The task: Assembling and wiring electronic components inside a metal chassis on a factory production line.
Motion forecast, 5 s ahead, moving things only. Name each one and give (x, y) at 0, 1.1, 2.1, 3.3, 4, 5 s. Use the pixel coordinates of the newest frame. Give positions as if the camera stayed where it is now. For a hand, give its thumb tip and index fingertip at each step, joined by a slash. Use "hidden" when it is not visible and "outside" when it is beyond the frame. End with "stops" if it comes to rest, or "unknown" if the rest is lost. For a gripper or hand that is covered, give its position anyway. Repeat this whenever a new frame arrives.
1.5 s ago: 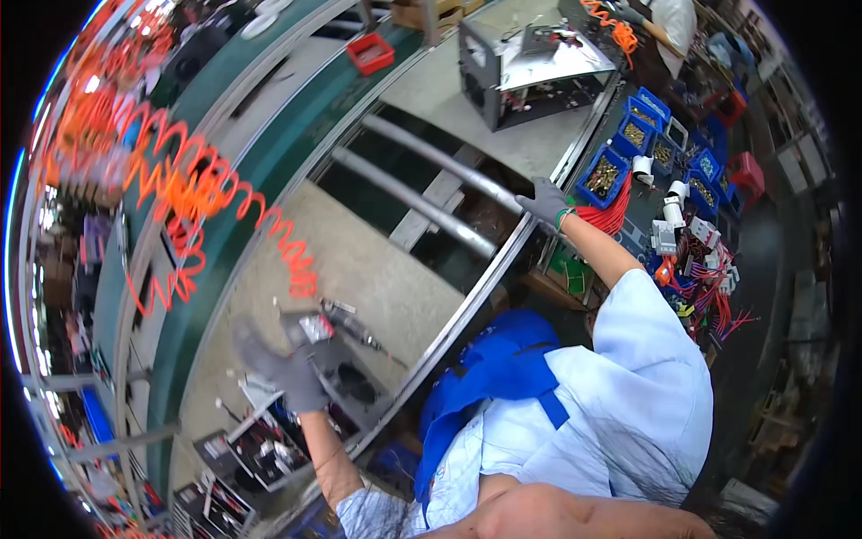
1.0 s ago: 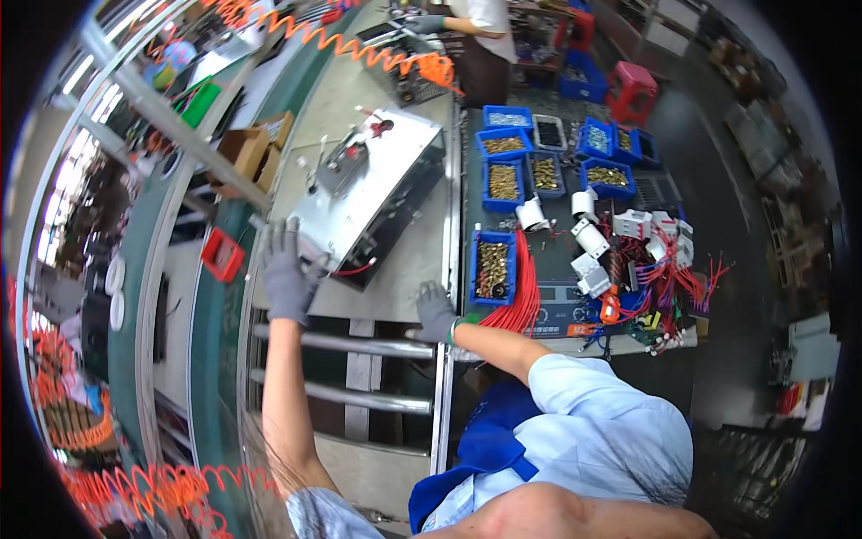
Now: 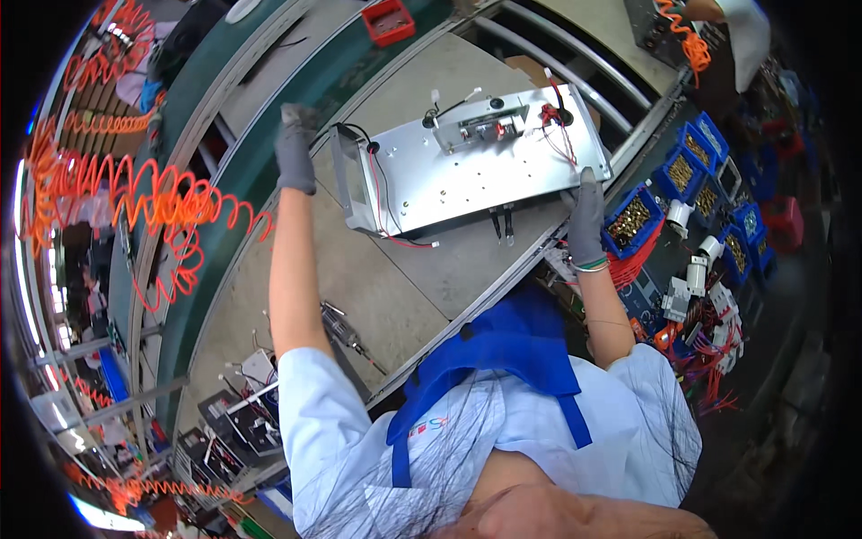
metal chassis with silver top plate: (469, 162) (444, 217) (447, 224) (424, 222) stops
white cylindrical component with bracket: (696, 276) (696, 276) (696, 276) (699, 280) (396, 313) (403, 193)
left hand: (294, 110)/(320, 109) (551, 289)/(549, 256) (381, 293)/(390, 283) (587, 329)/(558, 285) (432, 328)/(355, 291) (391, 333)/(378, 319)
right hand: (588, 174)/(585, 166) (325, 214)/(344, 192) (558, 159)/(569, 154) (719, 279)/(673, 262) (470, 266)/(436, 211) (422, 214)/(392, 178)

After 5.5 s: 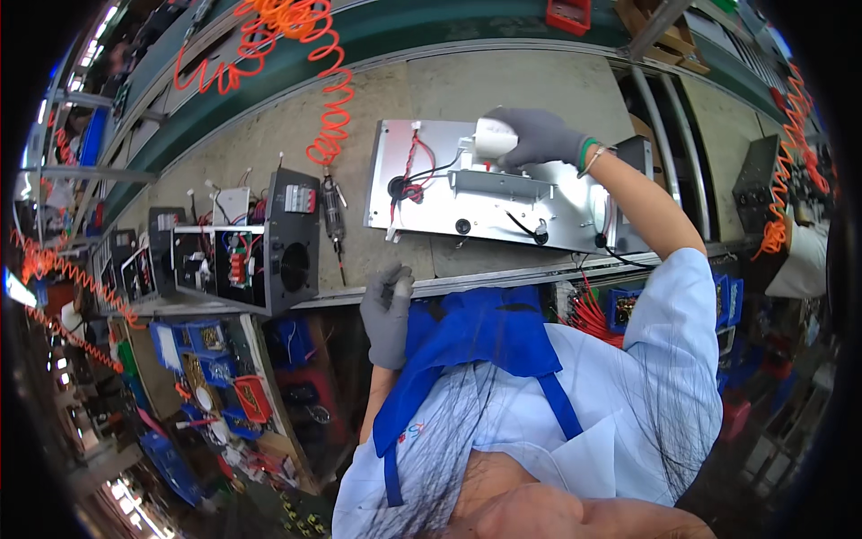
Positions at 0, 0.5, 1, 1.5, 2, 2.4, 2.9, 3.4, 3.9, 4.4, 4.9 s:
white cylindrical component with bracket: (494, 139) (518, 123) (315, 310) (244, 361) (223, 349) (411, 137) (494, 136) (486, 137) stops
wire harness with black connector and breaker: hidden (254, 484) (255, 482) (243, 479) (198, 464) (135, 433) (251, 79) (428, 27) (436, 30) (442, 53) (455, 41)
left hand: (406, 283)/(399, 266) (386, 306)/(378, 294) (272, 449)/(272, 462) (255, 470)/(257, 468) (190, 512)/(185, 505) (128, 441)/(120, 422) (247, 61)/(250, 60) (465, 42)/(465, 43) (468, 48)/(470, 44) (446, 81)/(464, 78) (460, 69)/(487, 72)
right hand: (501, 158)/(491, 112) (531, 126)/(518, 80) (315, 315)/(326, 268) (239, 366)/(252, 327) (236, 364)/(228, 318) (410, 163)/(430, 104) (489, 157)/(497, 126) (510, 136)/(522, 101) (479, 41)/(476, 38) (488, 105)/(474, 97) (481, 109)/(470, 104)

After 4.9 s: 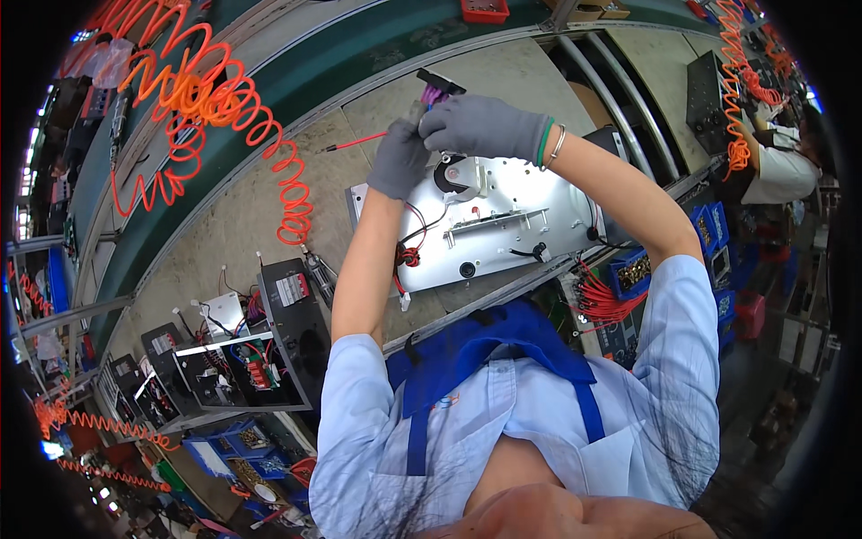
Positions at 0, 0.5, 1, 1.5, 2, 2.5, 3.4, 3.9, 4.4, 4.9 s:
wire harness with black connector and breaker: (424, 105) (382, 98) (347, 89) (323, 103) hidden hidden (361, 97) (362, 98) (344, 115) (349, 98)
thin red wire with white plug: hidden hidden hidden hidden (598, 436) (620, 451) (435, 115) (455, 156) (398, 208) (377, 188)
left hand: (413, 111)/(441, 106) (371, 119)/(385, 99) (344, 100)/(368, 83) (330, 84)/(346, 80) (356, 57)/(375, 55) (323, 42)/(336, 33) (379, 78)/(390, 79) (373, 78)/(368, 97) (359, 114)/(372, 118) (344, 86)/(373, 91)
right hand: (448, 149)/(435, 146) (527, 104)/(507, 72) (651, 332)/(648, 334) (654, 370)/(652, 371) (609, 447)/(603, 448) (643, 453)/(639, 461) (477, 137)/(472, 122) (518, 191)/(517, 180) (533, 295)/(531, 275) (635, 398)/(635, 397)

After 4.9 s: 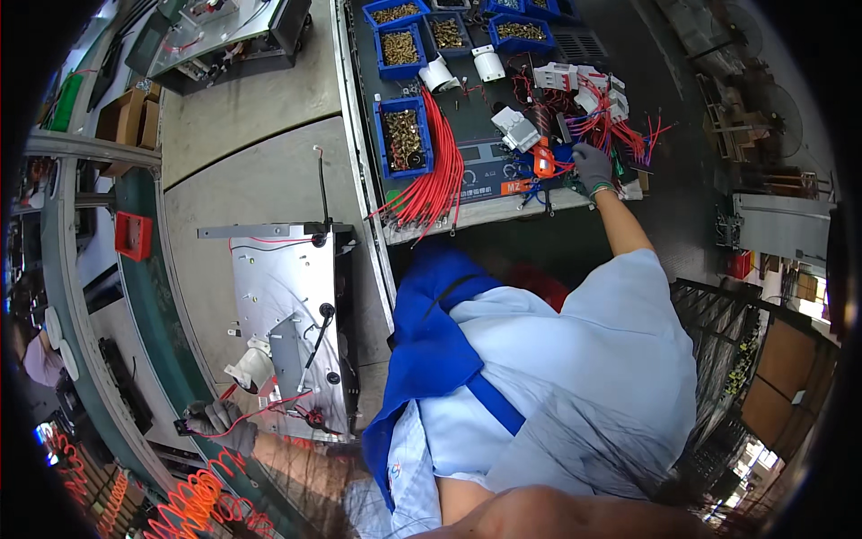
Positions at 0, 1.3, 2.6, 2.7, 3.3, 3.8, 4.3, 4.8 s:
wire harness with black connector and breaker: (199, 423) (211, 431) (204, 405) (205, 406) (210, 415) stops
thin red wire with white plug: (267, 408) (264, 403) (268, 381) (268, 380) (267, 381) (257, 384) (258, 373) (262, 378)
blue wire with ring terminals: (555, 182) hidden (168, 379) (168, 387) (207, 399) (193, 397) (178, 399) (184, 402)
left hand: (191, 424)/(194, 407) (206, 419)/(204, 403) (197, 390)/(201, 376) (197, 390)/(200, 377) (198, 403)/(201, 390) (205, 405)/(202, 388) (205, 388)/(211, 380) (206, 394)/(213, 387)
right hand: (577, 152)/(576, 149) (162, 203)/(155, 192) (176, 349)/(182, 343) (176, 366)/(185, 361) (238, 403)/(242, 390) (214, 403)/(221, 391) (195, 410)/(190, 390) (194, 410)/(196, 395)

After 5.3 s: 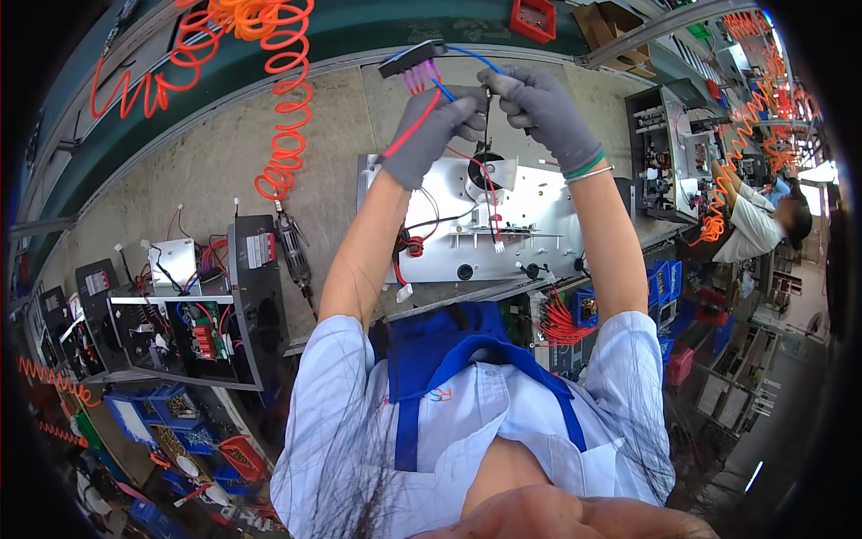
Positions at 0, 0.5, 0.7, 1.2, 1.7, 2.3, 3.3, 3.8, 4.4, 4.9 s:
wire harness with black connector and breaker: (423, 78) (400, 80) (400, 80) (403, 80) (393, 85) (398, 84) (438, 86) (438, 88) (439, 99) (451, 102)
thin red wire with white plug: (492, 195) (499, 186) (496, 186) (499, 193) (477, 234) hidden hidden hidden hidden hidden
blue wire with ring terminals: (488, 63) (472, 62) (468, 69) (466, 75) (543, 63) (538, 56) (584, 129) (534, 195) (516, 226) (516, 251)
left hand: (474, 97)/(482, 100) (461, 78)/(471, 84) (463, 79)/(473, 86) (477, 98)/(476, 89) (449, 104)/(455, 95) (450, 105)/(461, 95) (466, 111)/(487, 108) (466, 116)/(484, 115) (471, 133)/(487, 130) (477, 142)/(491, 143)
right hand: (496, 78)/(486, 88) (485, 92)/(483, 84) (486, 94)/(486, 85) (502, 89)/(487, 92) (540, 72)/(525, 53) (514, 65)/(506, 55) (550, 114)/(551, 102) (509, 215)/(506, 191) (489, 189)/(500, 197) (483, 196)/(487, 211)

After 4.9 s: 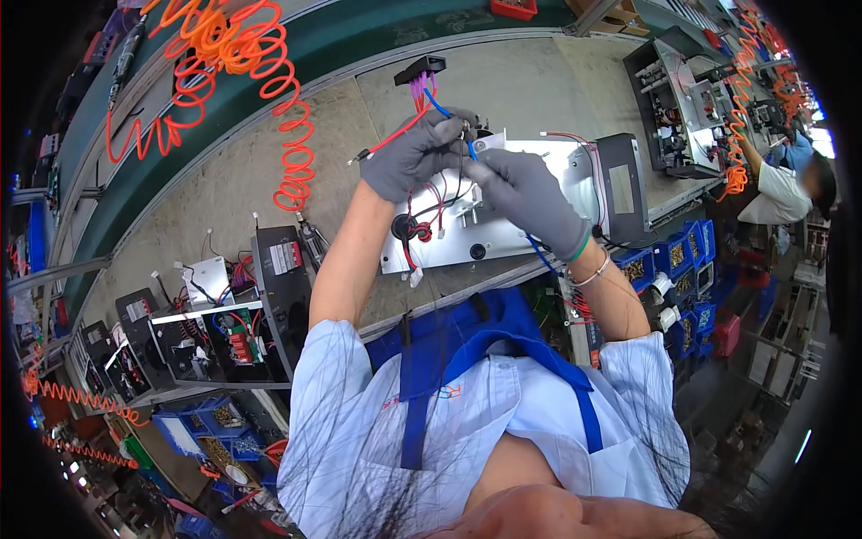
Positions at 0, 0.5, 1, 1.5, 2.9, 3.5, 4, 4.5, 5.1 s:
white cylindrical component with bracket: (485, 151) (488, 152) (480, 154) (478, 154) (491, 157) (492, 156) (493, 154) (502, 159) hidden
wire harness with black connector and breaker: (424, 90) (462, 92) (482, 116) (484, 120) (482, 122) (484, 119) (484, 119) (480, 127) hidden
blue wire with ring terminals: (516, 220) (478, 214) (466, 224) (463, 231) (494, 242) (491, 243) (497, 241) (512, 237) (530, 253)
pneumatic screwdriver: (312, 245) (312, 245) (312, 245) (312, 245) (312, 245) (312, 245) (312, 245) (312, 245) (337, 268)
left hand: (455, 121)/(473, 120) (478, 135)/(482, 137) (469, 145)/(466, 152) (466, 154)/(459, 148) (472, 166)/(484, 148) (469, 167)/(483, 151) (476, 159)/(482, 144) (484, 161)/(496, 151) (526, 149)/(536, 135)
right hand: (471, 171)/(481, 185) (485, 170)/(490, 128) (478, 175)/(485, 135) (478, 175)/(484, 137) (482, 173)/(483, 139) (480, 173)/(481, 140) (485, 175)/(486, 141) (492, 143)/(487, 95) (333, 260)/(335, 250)

